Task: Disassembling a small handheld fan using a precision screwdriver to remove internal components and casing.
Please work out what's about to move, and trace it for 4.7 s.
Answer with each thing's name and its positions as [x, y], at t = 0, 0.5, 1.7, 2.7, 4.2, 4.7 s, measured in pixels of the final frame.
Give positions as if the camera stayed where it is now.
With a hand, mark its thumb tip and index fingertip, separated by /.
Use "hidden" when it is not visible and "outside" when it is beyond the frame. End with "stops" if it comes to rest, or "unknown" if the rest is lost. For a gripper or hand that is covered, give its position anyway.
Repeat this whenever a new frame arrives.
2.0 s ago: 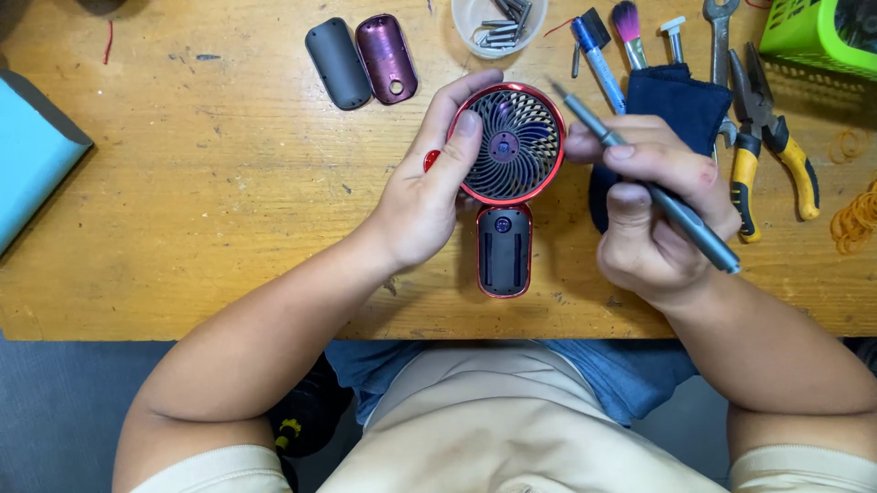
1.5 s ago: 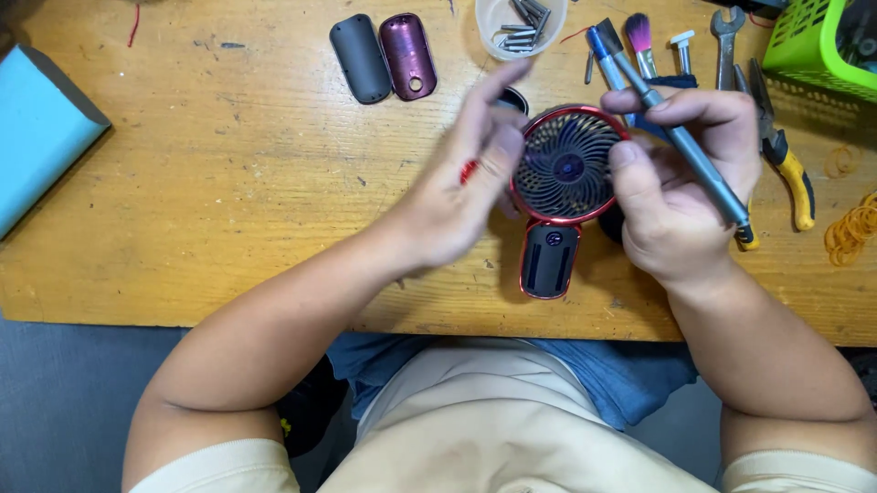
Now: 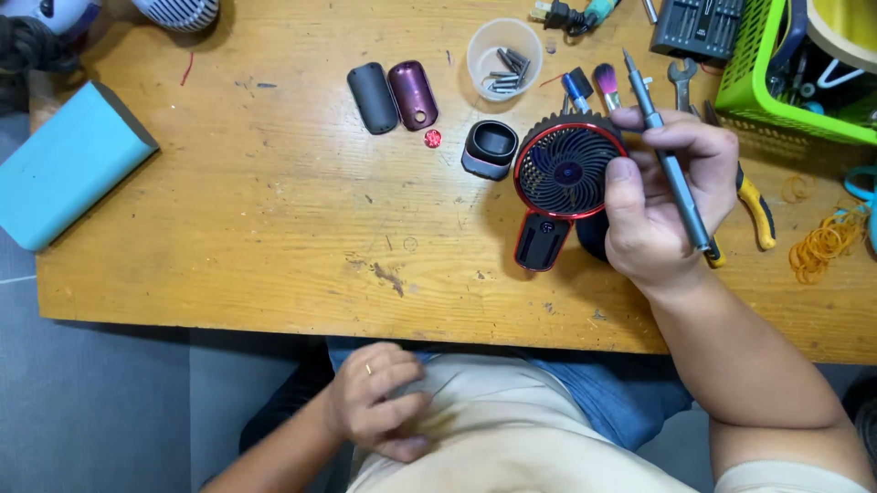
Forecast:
red and black handheld fan: [562, 192] [567, 200] [564, 204] [585, 172] [497, 98] [516, 111]
gray precision screwdriver: [671, 162] [679, 164] [668, 173] [697, 139] [616, 201] [619, 213]
left hand: [427, 448]/[426, 399] [311, 342]/[319, 314] [361, 355]/[263, 324] [547, 234]/[577, 219] [465, 143]/[498, 154] [470, 167]/[510, 159]
right hand: [623, 160]/[657, 139] [630, 163]/[666, 142] [618, 175]/[653, 153] [658, 132]/[686, 110] [601, 211]/[594, 186] [595, 217]/[595, 188]

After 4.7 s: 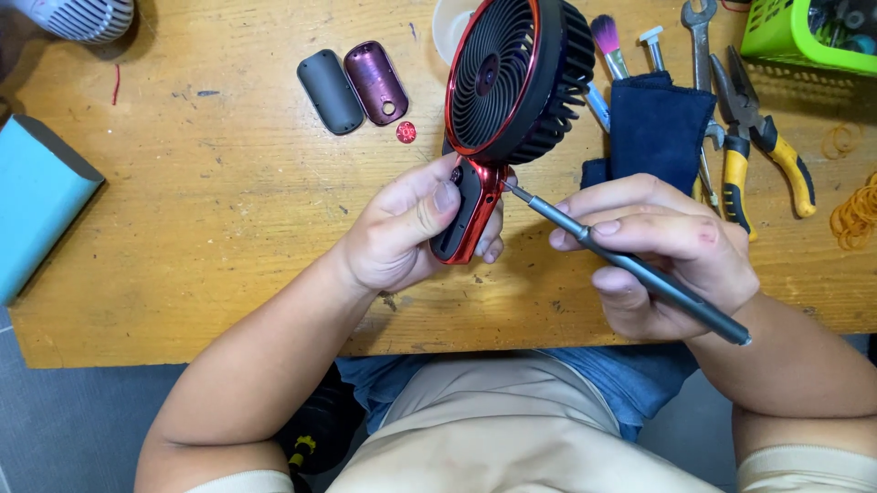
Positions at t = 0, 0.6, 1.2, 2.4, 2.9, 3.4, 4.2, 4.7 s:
red and black handheld fan: [504, 120] [500, 122] [494, 122] [506, 128] [501, 121] [491, 108] [472, 101] [465, 99]
gray precision screwdriver: [636, 268] [652, 270] [662, 244] [687, 232] [670, 246] [651, 245] [640, 250] [638, 237]
left hand: [453, 199]/[502, 177] [461, 202]/[499, 182] [466, 197]/[496, 154] [466, 201]/[506, 183] [465, 193]/[504, 169] [464, 171]/[495, 160] [454, 169]/[484, 142] [457, 172]/[481, 141]
right hand: [606, 273]/[606, 232] [610, 268]/[605, 223] [601, 233]/[596, 209] [625, 237]/[609, 201] [609, 255]/[594, 213] [591, 236]/[576, 213] [575, 251]/[574, 212] [562, 235]/[571, 200]

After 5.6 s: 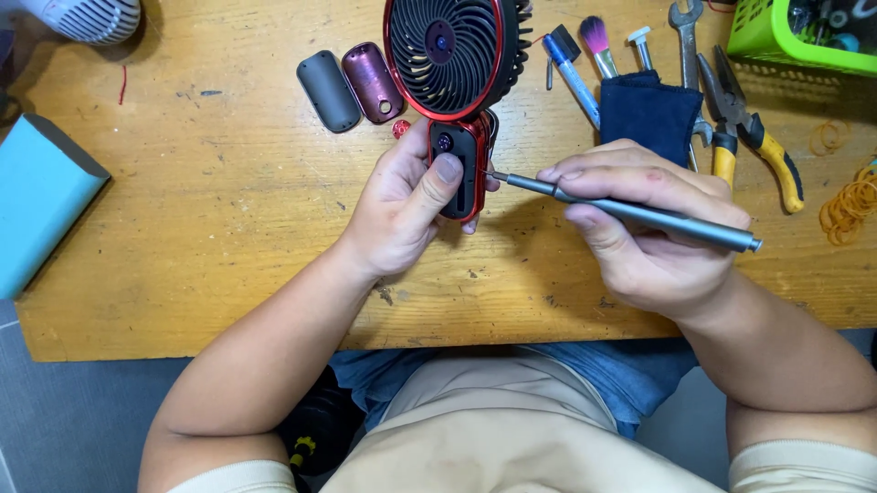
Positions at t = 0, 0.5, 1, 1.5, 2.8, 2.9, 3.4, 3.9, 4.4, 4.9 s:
red and black handheld fan: [452, 88] [451, 81] [458, 84] [458, 85] [438, 76] [446, 77] stops
gray precision screwdriver: [633, 212] [642, 217] [650, 203] [650, 198] [643, 208] [648, 206] [659, 218] [652, 224] [656, 232] [645, 256]
left hand: [453, 164]/[472, 130] [458, 178]/[476, 123] [460, 178]/[479, 128] [460, 178]/[479, 128] [457, 174]/[468, 108] [459, 176]/[472, 112] [461, 173]/[478, 114] [461, 167]/[477, 110] [465, 170]/[483, 115] [461, 168]/[478, 108]
right hand: [566, 207]/[565, 185] [576, 205]/[574, 182] [572, 203]/[574, 177] [573, 203]/[572, 177] [586, 214]/[577, 186] [587, 212]/[580, 182] [589, 225]/[590, 188] [598, 221]/[584, 198] [597, 231]/[585, 205] [576, 248]/[581, 211]

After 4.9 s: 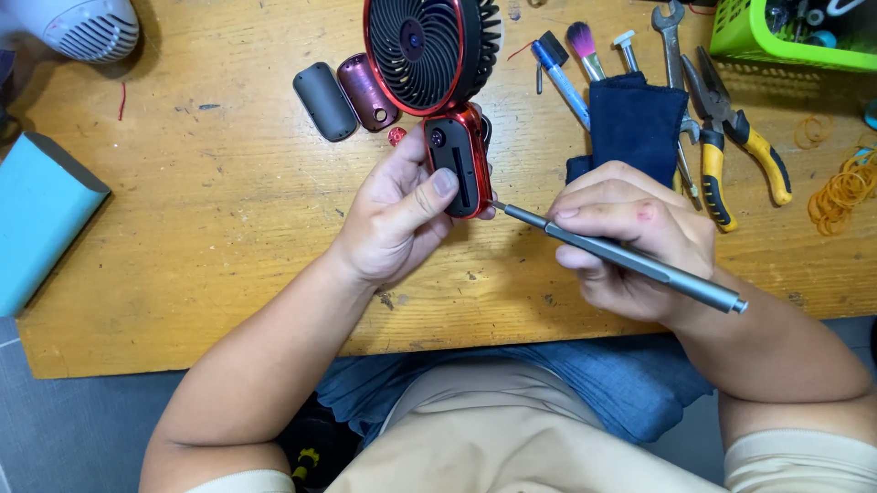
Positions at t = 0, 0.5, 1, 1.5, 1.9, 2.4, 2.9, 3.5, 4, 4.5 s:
red and black handheld fan: [436, 90] [407, 95] [424, 94] [462, 116] [442, 105] [407, 99] stops
gray precision screwdriver: [626, 259] [622, 268] [640, 259] [667, 175] [665, 205] [627, 283] [621, 283] [608, 285] [621, 283] [624, 278]
left hand: [450, 180]/[464, 123] [444, 176]/[454, 122] [454, 183]/[465, 132] [466, 211]/[486, 166] [453, 193]/[476, 132] [440, 169]/[453, 132] [442, 168]/[460, 136] [442, 166]/[465, 130] stops
right hand: [561, 254]/[564, 219] [570, 260]/[572, 224] [576, 251]/[580, 214] [615, 194]/[596, 183] [611, 216]/[599, 191] [574, 278]/[575, 239] [566, 275]/[570, 234] [562, 273]/[563, 240] [569, 268]/[574, 233] [571, 263]/[575, 233]

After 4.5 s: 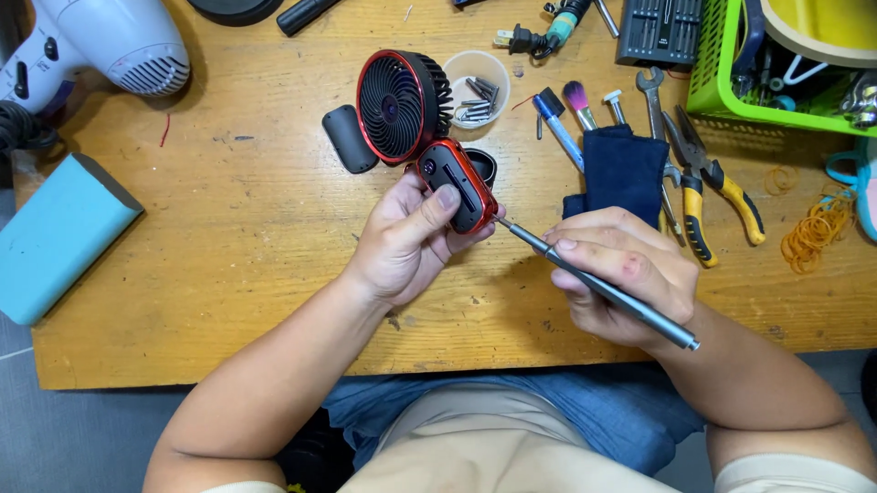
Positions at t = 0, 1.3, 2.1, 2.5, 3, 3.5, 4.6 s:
red and black handheld fan: [419, 134] [412, 139] [410, 133] [400, 133] [404, 134] [383, 135] [468, 194]
gray precision screwdriver: [603, 286] [601, 307] [576, 294] [569, 283] [570, 281] [599, 304] [606, 193]
left hand: [452, 195]/[466, 165] [458, 186]/[471, 152] [439, 172]/[463, 156] [437, 170]/[456, 154] [440, 171]/[459, 159] [442, 169]/[447, 159] [516, 251]/[522, 180]
right hand: [558, 273]/[561, 249] [556, 297]/[553, 271] [540, 287]/[537, 266] [536, 272]/[530, 253] [532, 267]/[540, 243] [556, 300]/[555, 265] [555, 233]/[593, 190]

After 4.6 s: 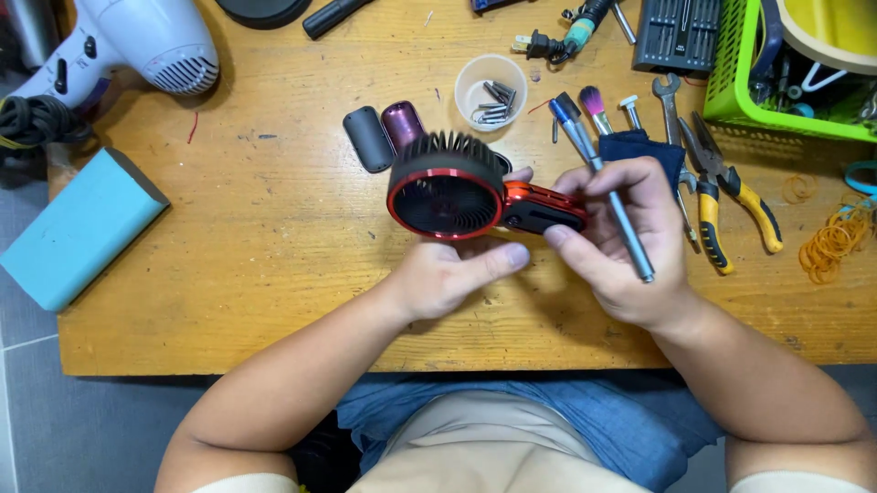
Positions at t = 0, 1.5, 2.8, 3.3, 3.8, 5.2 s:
red and black handheld fan: [474, 196] [466, 275] [468, 268] [471, 270] [473, 262] [470, 270]
gray precision screwdriver: [610, 196] [647, 254] [630, 259] [626, 277] [613, 277] [627, 253]
left hand: [520, 252]/[527, 184] [466, 215]/[492, 203] [489, 216]/[504, 194] [485, 209]/[498, 200] [482, 200]/[499, 192] [478, 208]/[500, 192]
right hand: [559, 235]/[596, 193] [621, 264]/[594, 219] [578, 259]/[580, 230] [582, 280]/[577, 248] [573, 272]/[564, 252] [587, 247]/[577, 225]

